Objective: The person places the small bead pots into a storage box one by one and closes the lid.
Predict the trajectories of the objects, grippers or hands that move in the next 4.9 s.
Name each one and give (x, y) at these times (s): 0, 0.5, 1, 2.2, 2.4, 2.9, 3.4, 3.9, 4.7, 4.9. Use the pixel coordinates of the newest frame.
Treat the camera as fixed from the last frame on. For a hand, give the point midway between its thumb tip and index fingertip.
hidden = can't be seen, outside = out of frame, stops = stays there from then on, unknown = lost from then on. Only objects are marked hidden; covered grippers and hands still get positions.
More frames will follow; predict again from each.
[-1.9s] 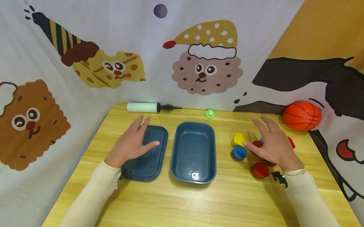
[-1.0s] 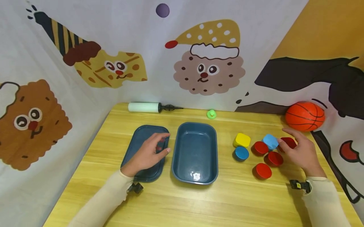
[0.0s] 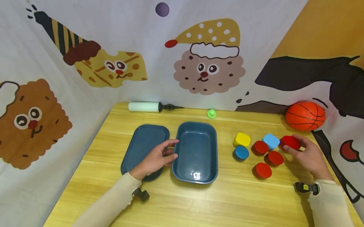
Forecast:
red square bead pot: (290, 143) (289, 138) (268, 134) (207, 145) (198, 150) (186, 164) (183, 168) stops
right hand: (292, 141) (292, 135) (269, 132) (207, 145) (198, 151) (185, 166) (183, 170) (191, 158) (236, 135) (251, 131)

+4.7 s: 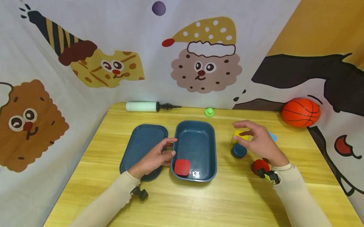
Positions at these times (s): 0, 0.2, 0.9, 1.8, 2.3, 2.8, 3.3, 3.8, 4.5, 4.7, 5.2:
light blue square bead pot: (274, 137) (274, 137) (274, 137) (269, 139) (263, 134) (240, 134) (218, 140) (203, 155) (197, 169) stops
right hand: (234, 132) (248, 129) (267, 134) (272, 136) (267, 132) (244, 131) (221, 138) (203, 154) (196, 170) stops

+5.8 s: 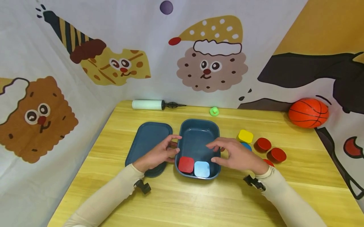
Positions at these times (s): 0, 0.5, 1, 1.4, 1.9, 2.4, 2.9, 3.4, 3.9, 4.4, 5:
red round bead pot: (276, 155) (276, 155) (276, 155) (276, 155) (276, 155) (278, 154) (276, 144) (256, 135) (225, 134) (201, 140) (189, 148)
right hand: (210, 155) (232, 144) (257, 140) (271, 145) (275, 152) (279, 152) (277, 143) (257, 134) (224, 135) (199, 141) (188, 148)

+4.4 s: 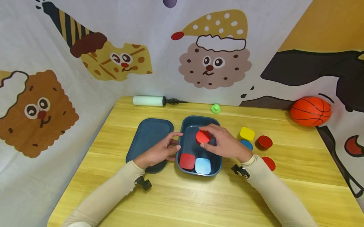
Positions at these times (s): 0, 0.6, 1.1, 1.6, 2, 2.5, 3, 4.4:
red round bead pot: (203, 137) (191, 145) (189, 147) stops
right hand: (201, 138) (189, 145) (186, 148) (187, 147) (195, 140) (214, 136) (235, 132) (266, 142)

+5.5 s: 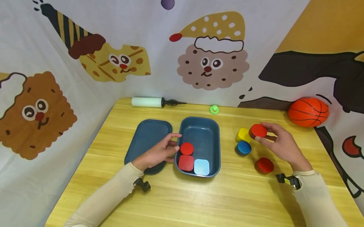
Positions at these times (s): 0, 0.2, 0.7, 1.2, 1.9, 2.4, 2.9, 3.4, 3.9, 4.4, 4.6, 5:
red round bead pot: (258, 132) (252, 131) (233, 131) (217, 135) (205, 143) (200, 149) (199, 152) stops
right hand: (260, 131) (255, 130) (235, 131) (218, 136) (203, 145) (199, 150) (198, 152) (207, 146) (224, 140) (249, 139) (254, 142) (261, 150)

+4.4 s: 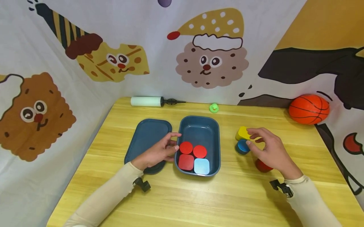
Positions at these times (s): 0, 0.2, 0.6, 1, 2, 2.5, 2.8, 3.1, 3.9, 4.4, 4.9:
red round bead pot: (263, 166) (263, 166) (263, 166) (264, 163) (260, 152) (248, 139) (239, 132) (226, 129) (196, 131) (190, 134) (187, 136)
right hand: (248, 138) (254, 140) (261, 149) (261, 157) (257, 150) (246, 138) (237, 131) (224, 129) (194, 132) (187, 135) (186, 136)

